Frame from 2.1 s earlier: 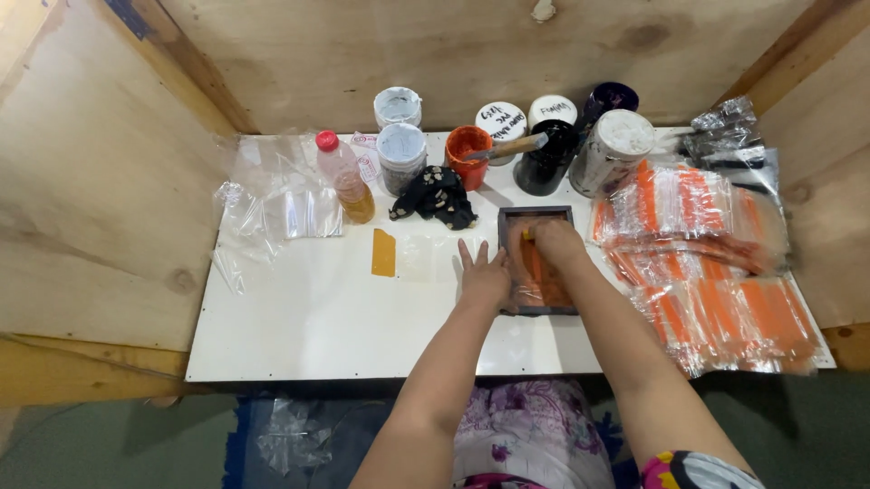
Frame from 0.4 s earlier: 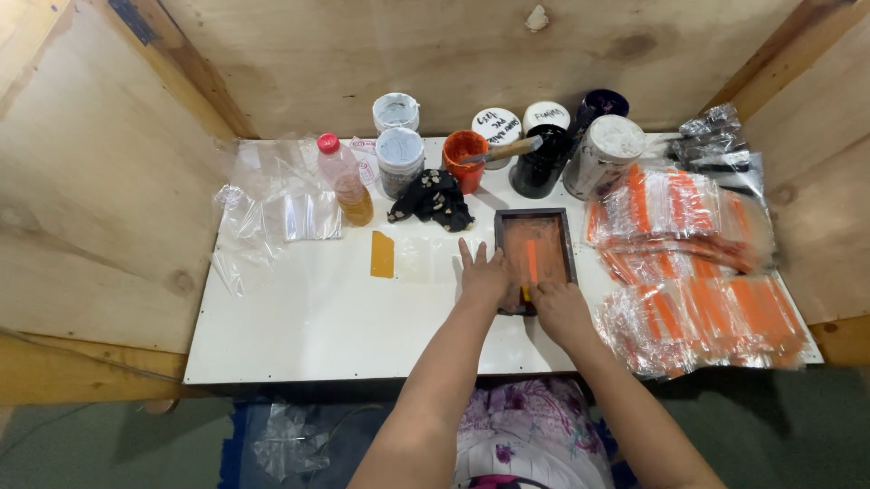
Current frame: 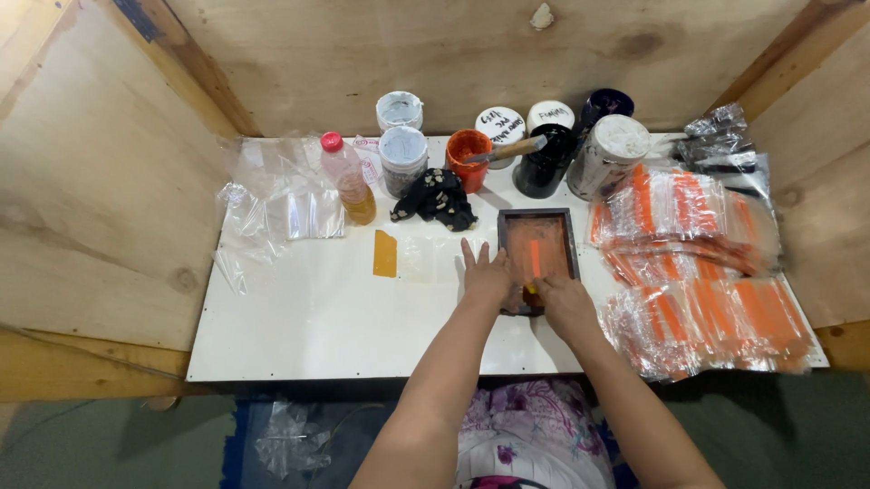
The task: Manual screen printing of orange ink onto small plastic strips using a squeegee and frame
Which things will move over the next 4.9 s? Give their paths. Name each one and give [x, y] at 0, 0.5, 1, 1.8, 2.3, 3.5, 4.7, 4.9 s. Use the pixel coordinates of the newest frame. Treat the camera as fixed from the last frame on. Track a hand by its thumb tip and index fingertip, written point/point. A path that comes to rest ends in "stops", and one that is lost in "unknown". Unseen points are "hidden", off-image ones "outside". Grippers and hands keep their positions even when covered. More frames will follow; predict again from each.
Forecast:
small yellow squeegee: [531, 288] [534, 287] [540, 252] [527, 237] [530, 273] [534, 227] [518, 226] [514, 220]
right hand: [549, 292]/[538, 284] [549, 290]/[539, 285] [547, 259]/[545, 251] [539, 239]/[532, 236] [548, 280]/[539, 280] [538, 242]/[528, 228] [531, 226]/[525, 224] [525, 216]/[517, 219]

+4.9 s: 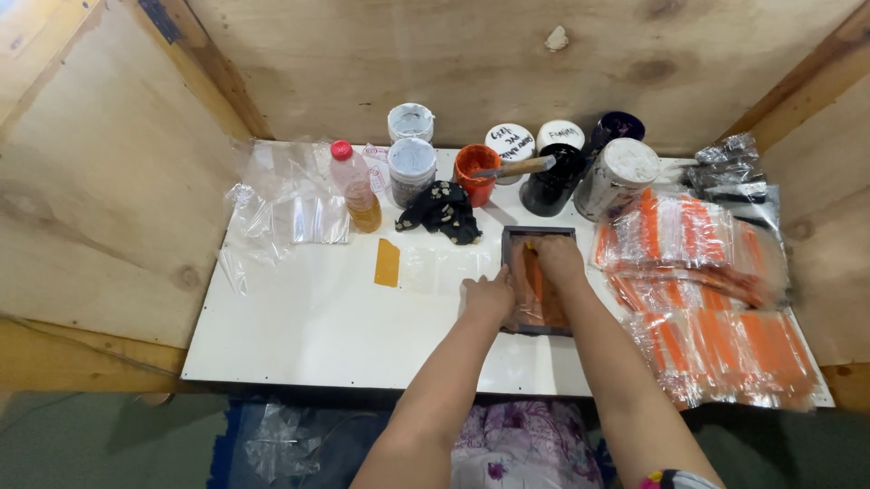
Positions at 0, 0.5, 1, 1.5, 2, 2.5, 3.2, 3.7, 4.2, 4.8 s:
small yellow squeegee: [530, 246] [531, 293] [536, 309] [546, 254] [531, 263] [532, 293] [544, 286] [541, 246] [533, 247] [530, 281]
left hand: [496, 313]/[510, 285] [494, 313]/[511, 283] [493, 321]/[511, 281] [494, 311]/[510, 278] [495, 311]/[508, 278] [497, 315]/[510, 281] [507, 320]/[512, 280] [502, 299]/[510, 263] [497, 282]/[507, 266] [495, 279]/[507, 263]
right hand: [541, 243]/[533, 245] [545, 306]/[539, 301] [550, 317]/[550, 322] [538, 271]/[545, 255] [546, 268]/[540, 268] [540, 306]/[533, 302] [552, 296]/[548, 287] [540, 252]/[536, 244] [546, 250]/[539, 255] [544, 293]/[535, 295]

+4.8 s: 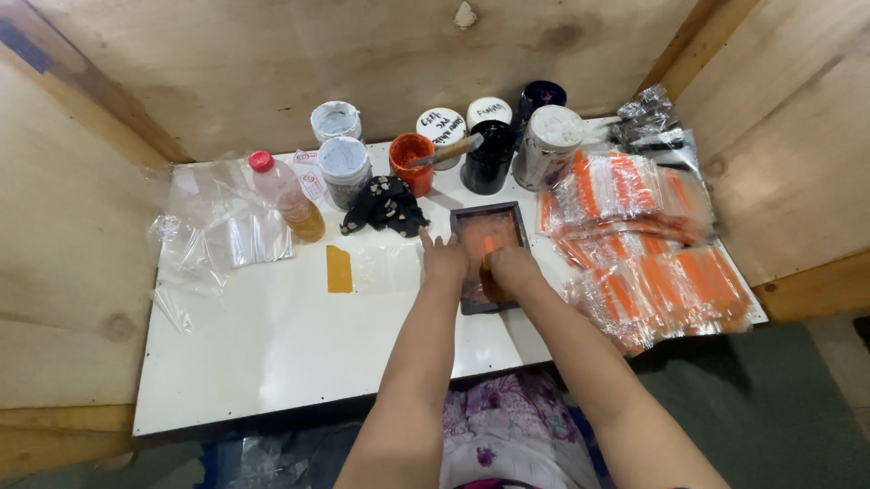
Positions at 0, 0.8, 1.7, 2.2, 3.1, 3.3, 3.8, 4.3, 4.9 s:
small yellow squeegee: [487, 261] [494, 283] [497, 286] [497, 284] [489, 240] [487, 252] [496, 284] [500, 252] [488, 233]
left hand: [451, 266]/[461, 248] [469, 298]/[463, 267] [477, 313]/[476, 302] stops
right hand: [502, 270]/[493, 273] [511, 285]/[503, 286] [512, 286]/[507, 293] [511, 287]/[500, 282] [503, 238]/[496, 242] [500, 252]/[495, 260] [512, 285]/[505, 289] [506, 264]/[501, 256] [500, 231]/[497, 241]

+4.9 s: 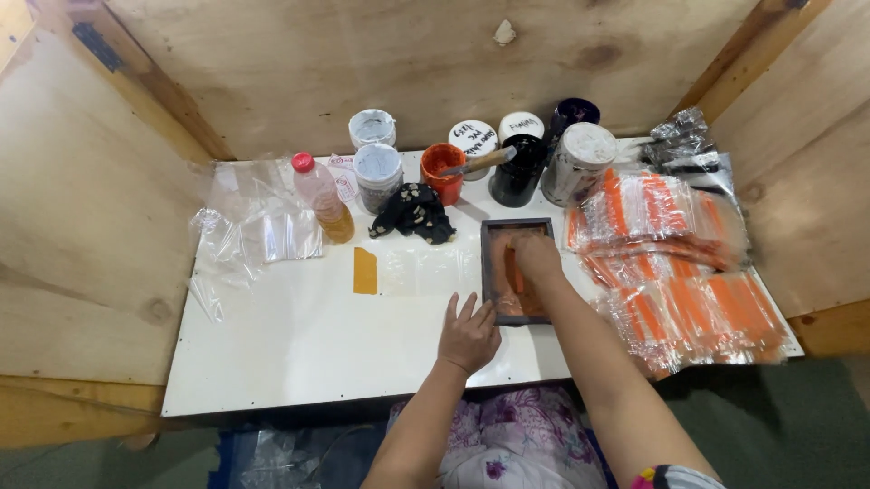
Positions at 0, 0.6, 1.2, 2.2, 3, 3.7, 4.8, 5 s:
small yellow squeegee: [511, 243] [512, 282] [528, 270] [513, 241] [514, 293] [523, 246] [512, 272] [514, 288]
left hand: [497, 327]/[496, 311] [495, 329]/[495, 311] [506, 323]/[496, 294] [491, 275]/[492, 256] [492, 276]/[493, 257] [502, 300]/[487, 252] [476, 284]/[490, 252] [481, 281]/[493, 255]
right hand: [523, 242]/[520, 251] [521, 283]/[517, 288] [534, 283]/[529, 271] [523, 242]/[520, 249] [524, 295]/[522, 301] [523, 257]/[523, 249] [523, 285]/[518, 285] [527, 292]/[523, 292]

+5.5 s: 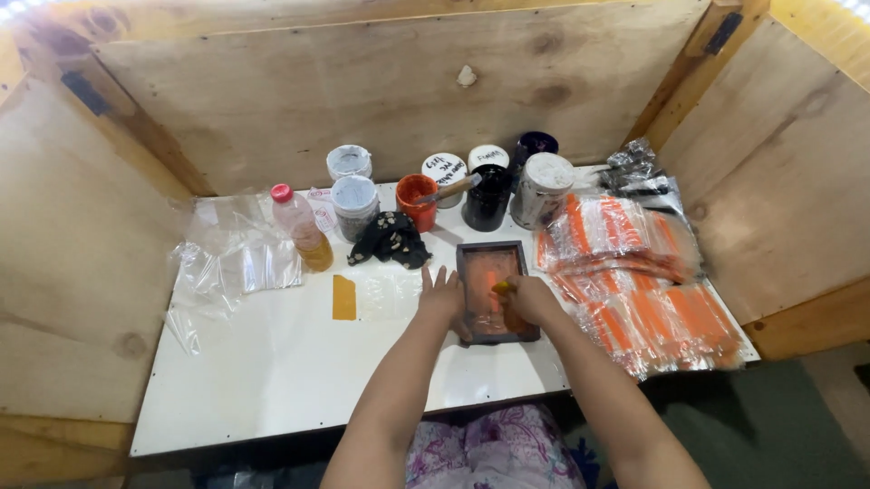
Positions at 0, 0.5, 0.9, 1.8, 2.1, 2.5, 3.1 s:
small yellow squeegee: [502, 288] [497, 257] [497, 265] [483, 293] [486, 310] [504, 283] [494, 258]
left hand: [466, 334]/[459, 283] [471, 341]/[460, 293] [476, 330]/[467, 290] [456, 311]/[465, 287] [458, 305]/[466, 287] [474, 335]/[464, 283] [464, 332]/[464, 277]
right hand: [508, 295]/[506, 286] [489, 278]/[493, 262] [498, 277]/[494, 263] [492, 309]/[487, 306] [499, 312]/[492, 316] [506, 294]/[506, 287] [497, 267]/[488, 261]

